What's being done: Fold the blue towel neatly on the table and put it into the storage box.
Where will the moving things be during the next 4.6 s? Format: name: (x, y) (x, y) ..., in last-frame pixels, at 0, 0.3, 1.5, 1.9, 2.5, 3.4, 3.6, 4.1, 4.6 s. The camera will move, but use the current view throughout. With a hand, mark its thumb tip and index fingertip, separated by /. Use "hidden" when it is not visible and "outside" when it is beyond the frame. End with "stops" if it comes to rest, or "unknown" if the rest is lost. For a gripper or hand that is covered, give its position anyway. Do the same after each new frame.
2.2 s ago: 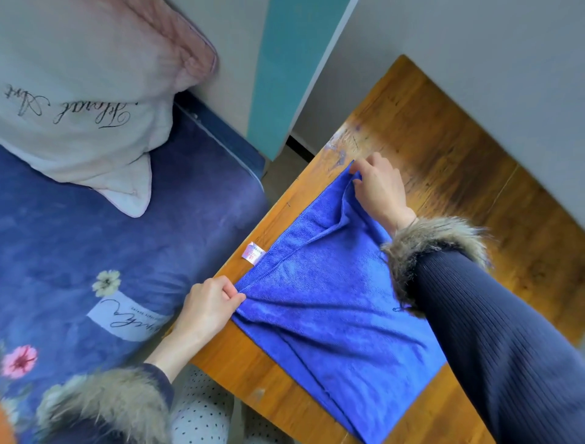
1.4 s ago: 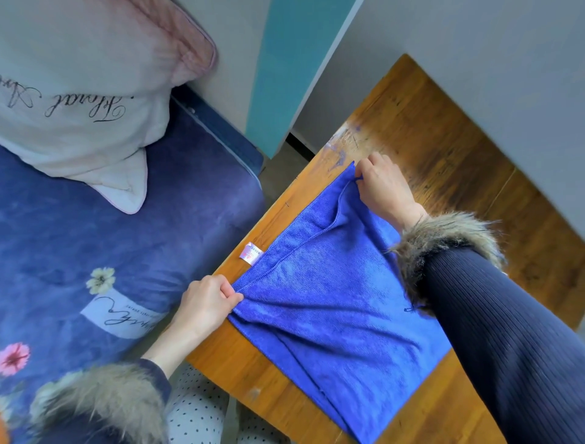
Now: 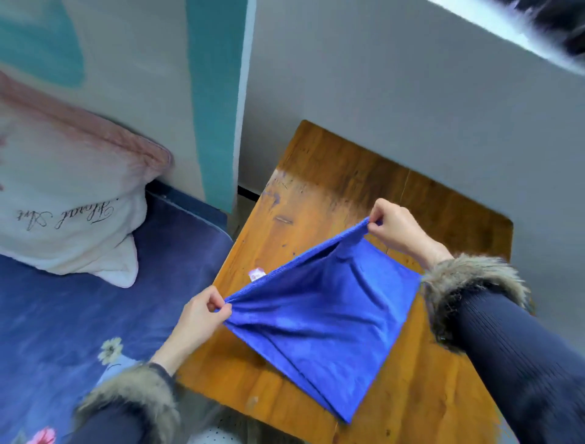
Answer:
blue towel: (329, 309) (360, 294) (481, 305) (490, 283) (460, 318) (451, 290) (445, 276) (525, 172) (405, 306)
left hand: (227, 308)/(219, 312) (268, 240)/(261, 243) (344, 182)/(368, 192) (365, 213)/(369, 214) (345, 215)/(366, 227) (336, 169)/(353, 169) (341, 150)/(350, 154) (428, 29)/(425, 38) (300, 309)/(300, 310)
right hand: (375, 224)/(371, 223) (507, 243)/(514, 244) outside outside outside outside outside outside (494, 375)/(491, 380)

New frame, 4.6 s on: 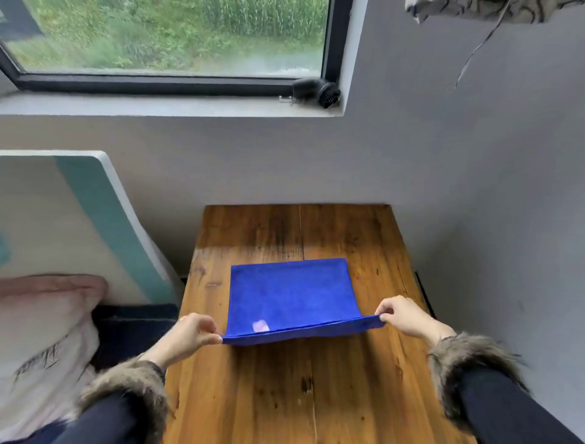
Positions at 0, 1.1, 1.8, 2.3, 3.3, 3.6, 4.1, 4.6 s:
blue towel: (294, 300) (297, 318) (296, 311) (297, 308) (298, 311) (298, 311) (309, 305) (328, 301)
left hand: (221, 342)/(216, 341) (238, 286)/(239, 289) (238, 276)/(238, 279) (278, 299)/(278, 281) (235, 317)/(226, 320) (236, 316)/(231, 318) (270, 292)/(266, 283) (347, 295)/(340, 285)
right hand: (383, 318)/(376, 321) (353, 279)/(350, 278) (353, 273)/(351, 273) (316, 289)/(320, 274) (285, 325)/(289, 306) (284, 326)/(289, 307) (324, 316)/(324, 299) (364, 325)/(359, 319)

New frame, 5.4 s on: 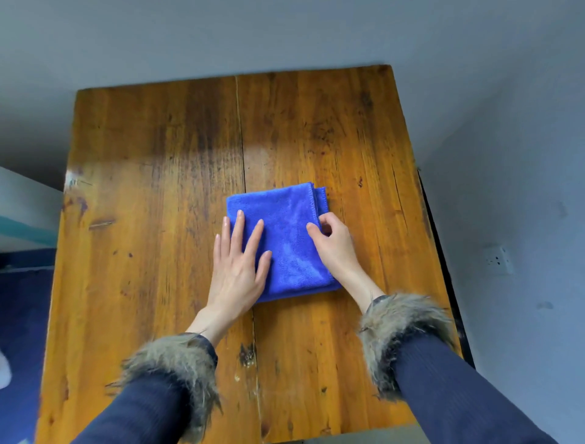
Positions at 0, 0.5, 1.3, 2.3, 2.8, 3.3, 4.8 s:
blue towel: (282, 243) (287, 242) (287, 244) (187, 337) outside outside outside
left hand: (268, 252)/(258, 222) (285, 256)/(282, 225) (237, 233)/(225, 229) (120, 342)/(122, 329) outside outside outside
right hand: (310, 222)/(315, 230) (330, 230)/(330, 226) (325, 223)/(330, 234) (226, 293)/(222, 299) outside outside outside

